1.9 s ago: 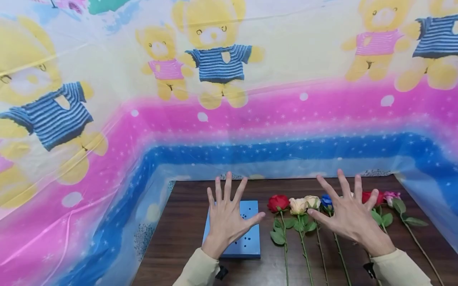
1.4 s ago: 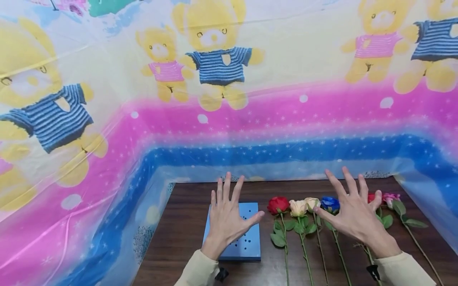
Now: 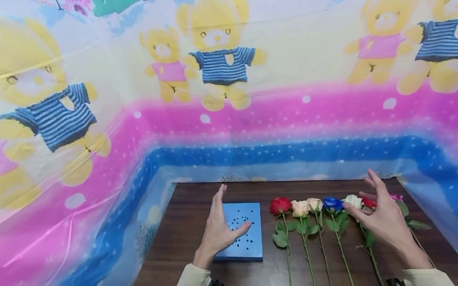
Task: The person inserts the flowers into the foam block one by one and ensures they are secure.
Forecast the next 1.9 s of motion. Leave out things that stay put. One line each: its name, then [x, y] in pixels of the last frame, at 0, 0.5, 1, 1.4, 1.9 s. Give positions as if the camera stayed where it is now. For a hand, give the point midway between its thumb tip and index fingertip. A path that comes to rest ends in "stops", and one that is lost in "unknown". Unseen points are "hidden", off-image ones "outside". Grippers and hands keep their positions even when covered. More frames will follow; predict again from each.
left hand: [233, 199] [223, 208] [217, 219] [216, 225] [214, 227]
right hand: [347, 184] [361, 188] [395, 193] [409, 200] [410, 205]

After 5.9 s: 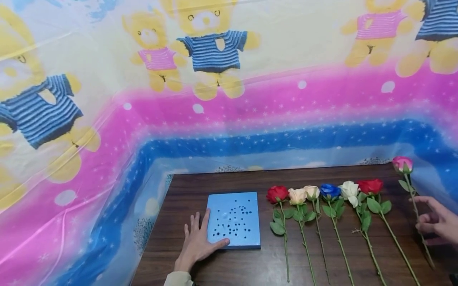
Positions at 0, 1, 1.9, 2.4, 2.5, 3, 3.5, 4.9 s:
pink rose: hidden [404, 168] [366, 151] [336, 150] [331, 151] [308, 153] [278, 155] [225, 164]

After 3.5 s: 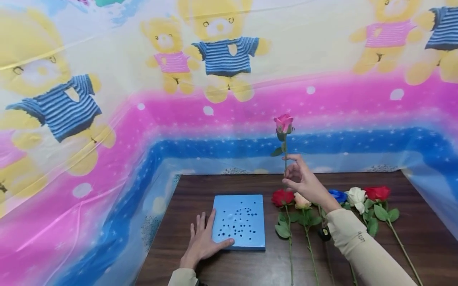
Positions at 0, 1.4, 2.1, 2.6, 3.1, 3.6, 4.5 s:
pink rose: [286, 158] [233, 166] [221, 165] [217, 168] stops
right hand: [275, 168] [228, 177] [216, 177] [213, 178] [214, 182] [217, 182] [227, 173]

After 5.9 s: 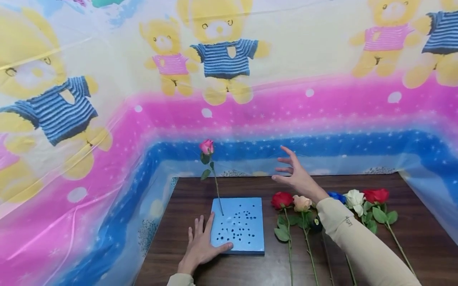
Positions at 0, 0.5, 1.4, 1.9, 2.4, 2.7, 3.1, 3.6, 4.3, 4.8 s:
right hand: [270, 160] [291, 155] [351, 152] [383, 149] [394, 148] [390, 157] [387, 175] [385, 198] [382, 214] [387, 222]

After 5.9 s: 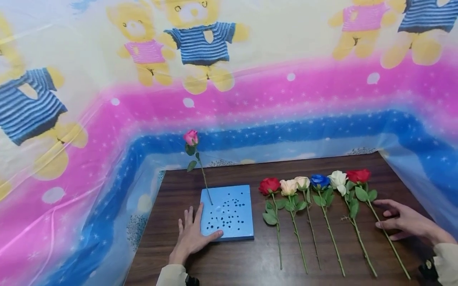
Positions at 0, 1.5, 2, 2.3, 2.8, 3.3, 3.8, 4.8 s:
large red rose: [376, 214] [380, 211] [380, 205] [379, 194] [373, 178] [366, 160] [348, 150] [301, 143]
right hand: [362, 207] [364, 209] [366, 200] [363, 191] [359, 177] [350, 161] [333, 151] [291, 147]

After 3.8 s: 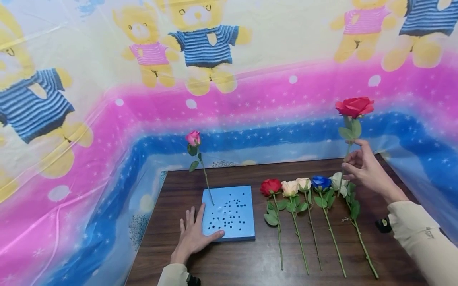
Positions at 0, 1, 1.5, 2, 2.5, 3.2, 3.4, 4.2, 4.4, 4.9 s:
large red rose: [348, 151] [303, 144] [280, 147] [263, 148] [250, 151] [233, 154] [228, 155] [221, 160] stops
right hand: [334, 152] [292, 148] [271, 151] [254, 154] [242, 156] [226, 160] [221, 161] [215, 165] stops

